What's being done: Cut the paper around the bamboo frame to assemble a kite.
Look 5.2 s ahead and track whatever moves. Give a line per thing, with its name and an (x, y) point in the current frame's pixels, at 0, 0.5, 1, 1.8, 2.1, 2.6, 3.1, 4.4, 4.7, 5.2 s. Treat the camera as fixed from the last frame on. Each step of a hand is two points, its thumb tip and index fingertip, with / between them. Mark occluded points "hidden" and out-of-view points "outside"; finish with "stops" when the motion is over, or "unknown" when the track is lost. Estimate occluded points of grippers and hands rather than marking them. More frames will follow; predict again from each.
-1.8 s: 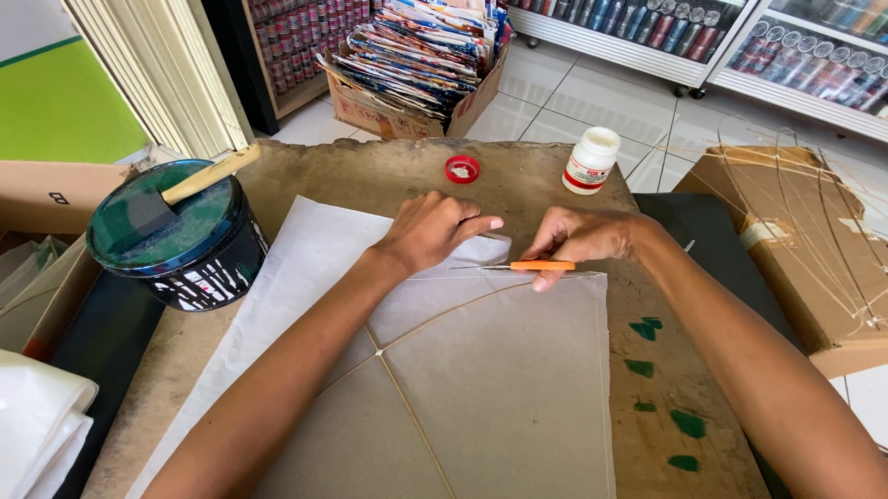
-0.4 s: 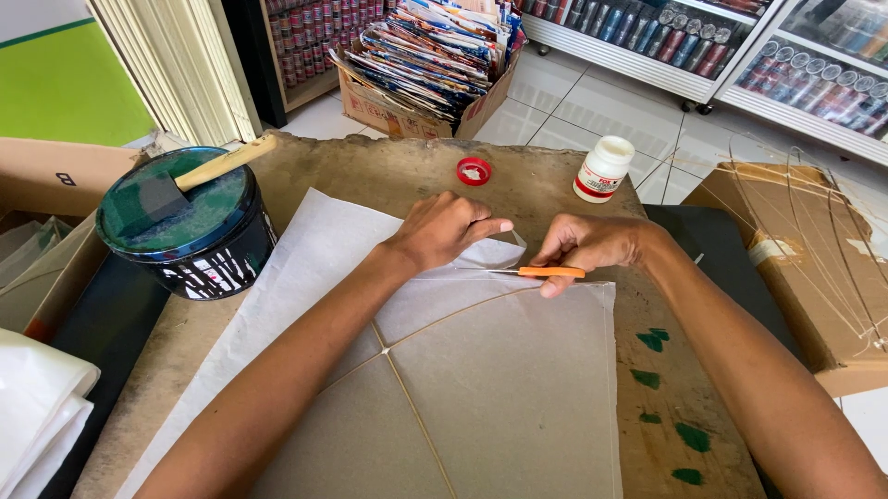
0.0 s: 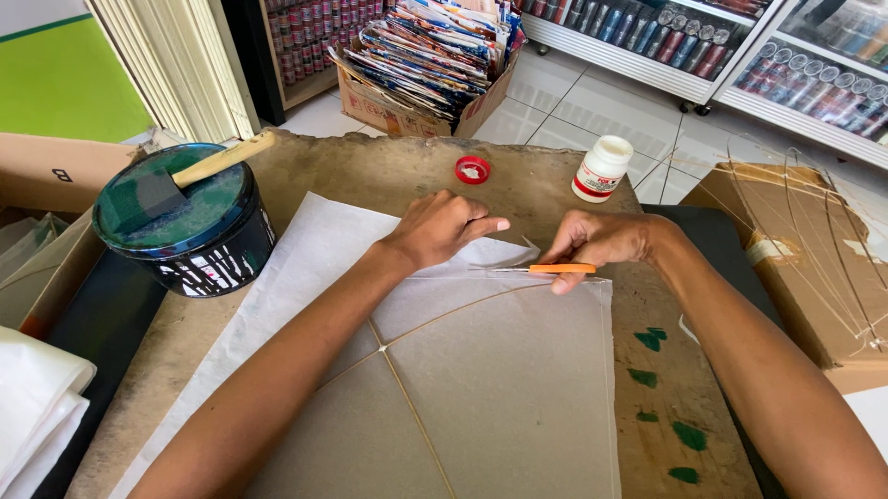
orange-handled scissors: (545, 269) (539, 271) (537, 271) (534, 270) (528, 269) (524, 269) (518, 268) (506, 270) stops
right hand: (556, 293)/(534, 284) (550, 297)/(526, 282) (548, 297)/(526, 283) (543, 295)/(522, 282) (540, 295)/(518, 283) (535, 295)/(511, 283) (529, 296)/(506, 282) (517, 297)/(492, 282) stops

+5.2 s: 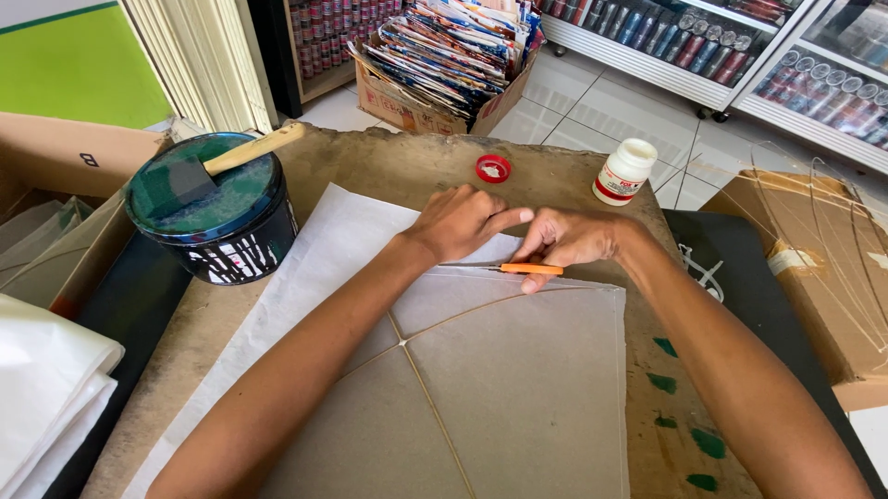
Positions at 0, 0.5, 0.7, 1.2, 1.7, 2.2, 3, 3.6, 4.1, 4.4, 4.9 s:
orange-handled scissors: (515, 268) (517, 270) (517, 270) (510, 270) (506, 267) (505, 269) (497, 268) (494, 268) (490, 268) stops
left hand: (530, 211)/(488, 236) (478, 199)/(427, 230) (480, 200)/(429, 229) stops
right hand: (525, 295)/(502, 280) (527, 299)/(507, 287) (526, 298)/(510, 288) (519, 298)/(501, 287) (514, 296)/(497, 284) (514, 297)/(494, 284) (507, 297)/(485, 282) (503, 296)/(481, 280) (500, 296)/(485, 285) stops

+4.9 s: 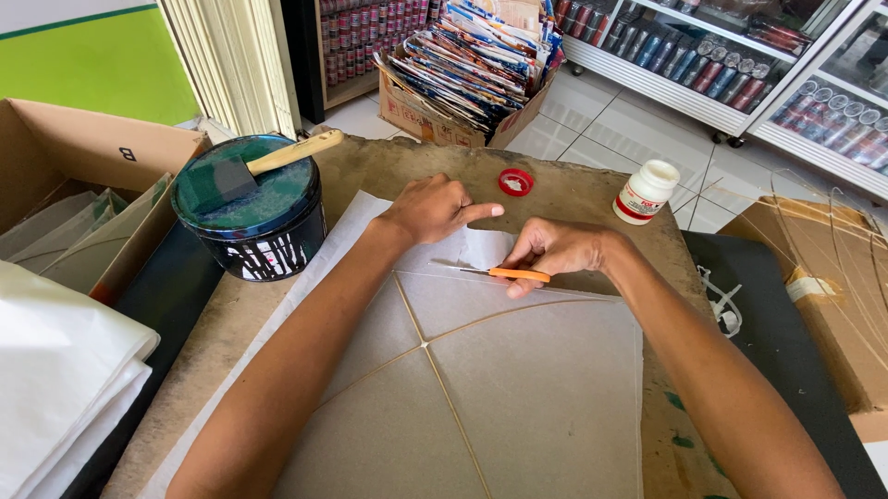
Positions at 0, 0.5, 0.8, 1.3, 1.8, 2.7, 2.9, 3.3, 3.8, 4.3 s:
orange-handled scissors: (502, 272) (498, 271) (494, 269) (491, 270) (487, 270) (484, 272) (482, 271) (480, 273) stops
left hand: (503, 208)/(454, 234) (504, 210)/(457, 235) (506, 209)/(458, 234) (508, 202)/(455, 234) (508, 203)/(460, 233) (484, 185)/(434, 219) stops
right hand: (510, 299)/(496, 288) (508, 298)/(497, 289) (504, 295)/(491, 285) (499, 298)/(485, 287) (494, 296)/(480, 285) (497, 302)/(489, 290) (492, 300)/(488, 290) (490, 302)/(491, 291) stops

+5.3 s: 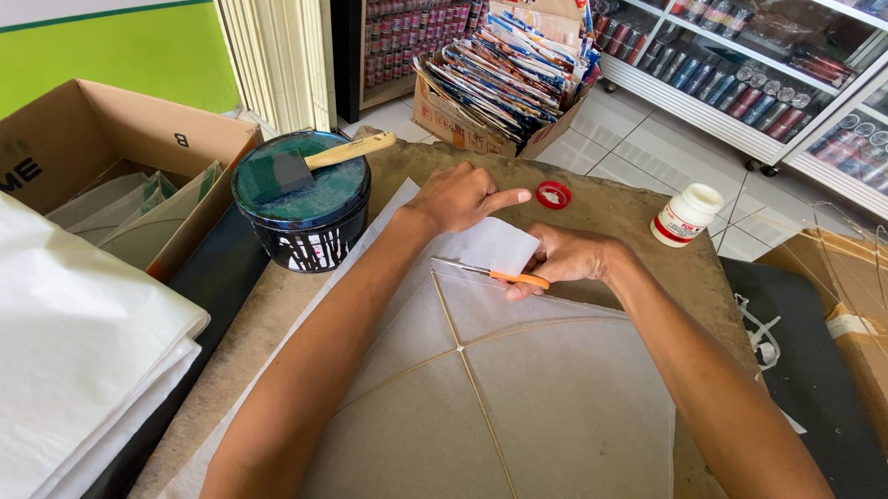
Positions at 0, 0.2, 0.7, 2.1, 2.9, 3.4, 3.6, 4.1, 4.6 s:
orange-handled scissors: (501, 274) (499, 275) (497, 273) (483, 270) (477, 270) (473, 267) (472, 266) (465, 264) (461, 262)
white paper offcut: hidden hidden hidden hidden (489, 238) (478, 231) (476, 230) (454, 227) (451, 227)
left hand: (529, 190)/(478, 218) (530, 191)/(478, 217) (530, 190)/(478, 218) (532, 190)/(479, 216) (517, 169)/(464, 200) stops
right hand: (508, 302)/(512, 291) (504, 305)/(508, 292) (503, 301)/(506, 287) (485, 299)/(487, 282) (479, 298)/(475, 281) (476, 295)/(478, 285) (478, 292)/(477, 280) (471, 291)/(462, 281) (465, 290)/(452, 276)

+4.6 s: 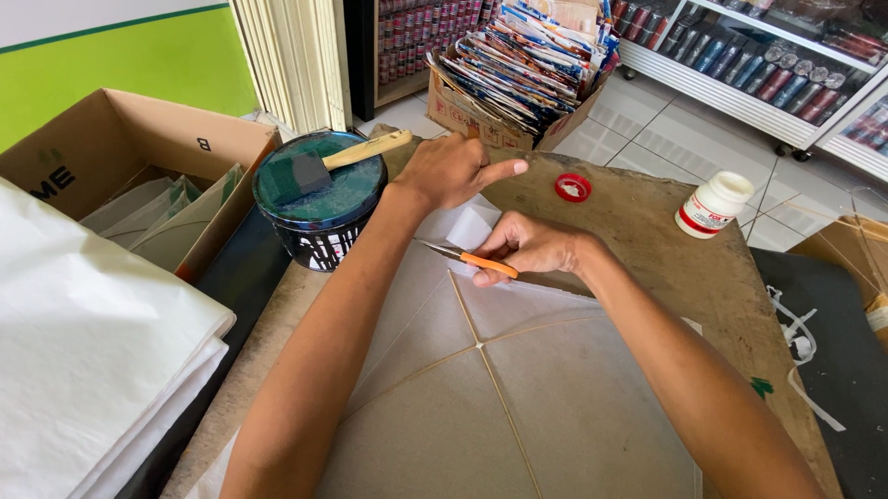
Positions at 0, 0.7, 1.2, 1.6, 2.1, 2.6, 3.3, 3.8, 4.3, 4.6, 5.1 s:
orange-handled scissors: (473, 259) (469, 257) (464, 258) (462, 260) (500, 265) (598, 280) (718, 274) (819, 282) (873, 324) (871, 315) (884, 322)
white paper kite with bamboo frame: (488, 371) (492, 373) (494, 377) (494, 380) (502, 413) stops
white paper offcut: (462, 223) (467, 222) (467, 221) (468, 219) (476, 224) (494, 227) (621, 213) (767, 314) (837, 362) (839, 376) (839, 367)
left hand: (523, 165)/(470, 193) (525, 162)/(469, 192) (531, 162)/(471, 192) (531, 153)/(471, 186) (538, 170)/(474, 196) (505, 232)/(501, 230) (617, 248)/(621, 221) (822, 318)/(810, 289) (833, 361)/(824, 356) (837, 370)/(800, 362) (821, 387)/(816, 371)
right hand: (478, 287)/(464, 273) (471, 285)/(460, 270) (463, 287)/(453, 275) (464, 289)/(457, 280) (502, 295)/(493, 284) (597, 316)/(591, 285) (686, 288)/(708, 264) (776, 307)/(801, 269) (866, 365)/(884, 326) (853, 354)/(885, 324) (860, 357)/outside

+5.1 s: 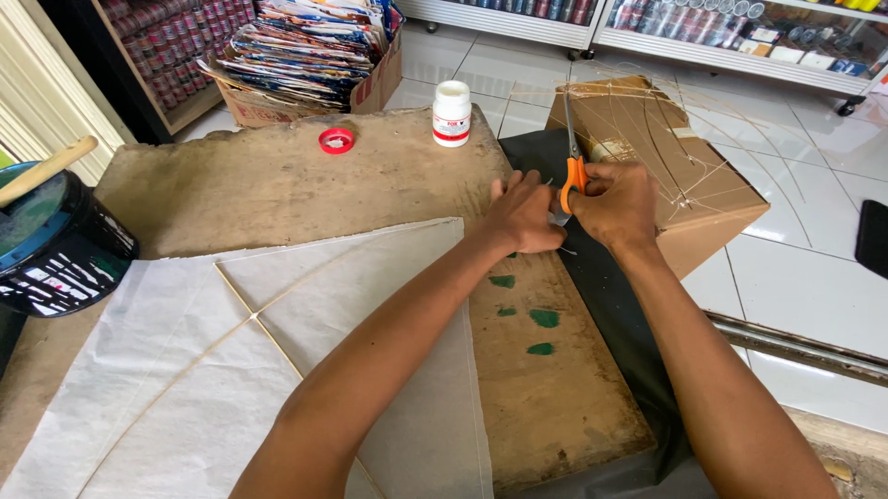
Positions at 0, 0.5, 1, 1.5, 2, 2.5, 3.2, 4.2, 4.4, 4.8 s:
orange-handled scissors: (573, 166) (486, 204) (328, 251) (273, 268) (289, 258) (335, 220) (432, 180) (437, 178) (435, 178) (446, 176)
white paper kite with bamboo frame: (273, 365) (273, 365) (324, 395) (320, 381) (338, 374) (367, 364) (435, 342) (428, 336) (428, 338) (432, 344)
white paper offcut: (559, 212) (570, 213) (582, 215) stops
left hand: (556, 233)/(551, 223) (438, 225)/(448, 220) (246, 287)/(258, 267) (249, 290)/(251, 297) (260, 286)/(261, 296) (301, 258)/(313, 266) (398, 223)/(404, 224) (394, 279)/(405, 269) (390, 274)/(402, 276) (405, 272)/(416, 278)
right hand: (568, 199)/(587, 171) (486, 240)/(490, 199) (340, 277)/(329, 244) (292, 298)/(281, 272) (301, 291)/(300, 264) (345, 250)/(340, 224) (416, 210)/(435, 186) (430, 214)/(442, 181) (432, 210)/(440, 179) (442, 208)/(451, 175)

